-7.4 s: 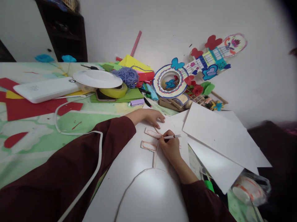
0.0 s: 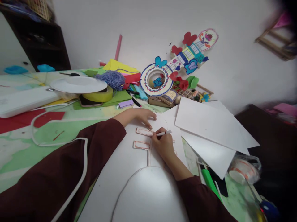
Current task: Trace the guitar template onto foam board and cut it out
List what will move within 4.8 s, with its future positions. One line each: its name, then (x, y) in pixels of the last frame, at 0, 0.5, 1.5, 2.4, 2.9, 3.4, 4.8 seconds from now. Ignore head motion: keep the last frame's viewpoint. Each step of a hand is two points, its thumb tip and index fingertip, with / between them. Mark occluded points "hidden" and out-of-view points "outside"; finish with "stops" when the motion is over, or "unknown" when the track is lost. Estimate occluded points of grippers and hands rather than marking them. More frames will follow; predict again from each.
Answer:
white marker pen: (162, 133) (161, 136) (161, 134) (157, 132) (150, 133) (155, 132) (145, 131)
right hand: (154, 133)/(156, 137) (153, 136)/(155, 139) (153, 135)/(156, 138) (146, 132)/(148, 135) (140, 134)/(142, 137) (147, 136)/(149, 138) (136, 135)/(137, 139)

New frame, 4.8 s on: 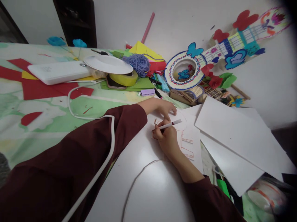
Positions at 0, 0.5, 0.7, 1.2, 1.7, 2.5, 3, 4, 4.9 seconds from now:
white marker pen: (168, 125) (167, 125) (166, 126) (165, 129) (166, 132) (168, 135) (170, 138) (184, 141) (178, 143)
right hand: (156, 127)/(158, 131) (156, 127)/(158, 130) (155, 127)/(157, 130) (154, 131)/(155, 134) (154, 133)/(156, 136) (154, 135)/(157, 138) (157, 137)/(160, 140) (170, 140)/(172, 144) (166, 142)/(170, 146)

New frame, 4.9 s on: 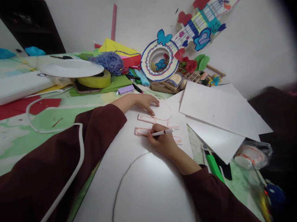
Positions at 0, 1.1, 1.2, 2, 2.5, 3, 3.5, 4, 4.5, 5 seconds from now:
white marker pen: (161, 133) (173, 144) (173, 144) (190, 119) (181, 118) (179, 119) (180, 119) (187, 119) (191, 120) (192, 123)
left hand: (152, 115)/(159, 107) (154, 116)/(159, 105) (156, 116)/(160, 106) (165, 129)/(167, 108) (164, 128)/(166, 108) unknown
right hand: (150, 134)/(153, 137) (167, 141)/(168, 126) (167, 141)/(168, 126) (185, 117)/(178, 116) (177, 118)/(175, 121) (176, 118)/(175, 121) (177, 119)/(177, 121) (182, 120)/(182, 123) (185, 121)/(185, 124) (187, 123)/(188, 126)

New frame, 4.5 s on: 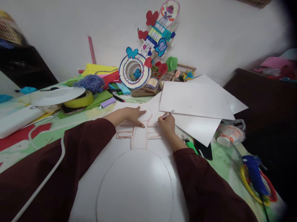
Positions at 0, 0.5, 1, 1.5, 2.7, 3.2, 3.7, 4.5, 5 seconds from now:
white marker pen: (166, 115) (167, 117) (166, 122) (157, 125) (162, 125) (169, 123) (172, 123) (159, 127) (159, 130)
left hand: (143, 127)/(146, 110) (143, 127)/(146, 110) (144, 127)/(147, 110) (151, 124)/(147, 111) stops
right hand: (162, 117)/(162, 119) (163, 118)/(164, 121) (160, 120)/(160, 123) (152, 125)/(153, 127) (157, 124)/(157, 127) (163, 123)/(163, 126) (166, 122)/(165, 125) (153, 127)/(153, 129) (153, 131)/(154, 133)

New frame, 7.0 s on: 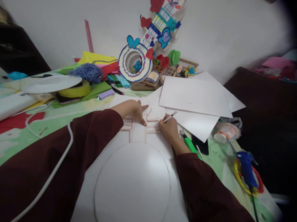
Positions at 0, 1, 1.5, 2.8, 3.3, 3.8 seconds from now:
white marker pen: (168, 118) (171, 125) (173, 125) (163, 131) (173, 129) (175, 129)
right hand: (162, 121)/(163, 123) (164, 125)/(166, 128) (165, 128)/(167, 131) (157, 130)/(159, 134) (165, 130)/(166, 133) (168, 129)/(168, 132)

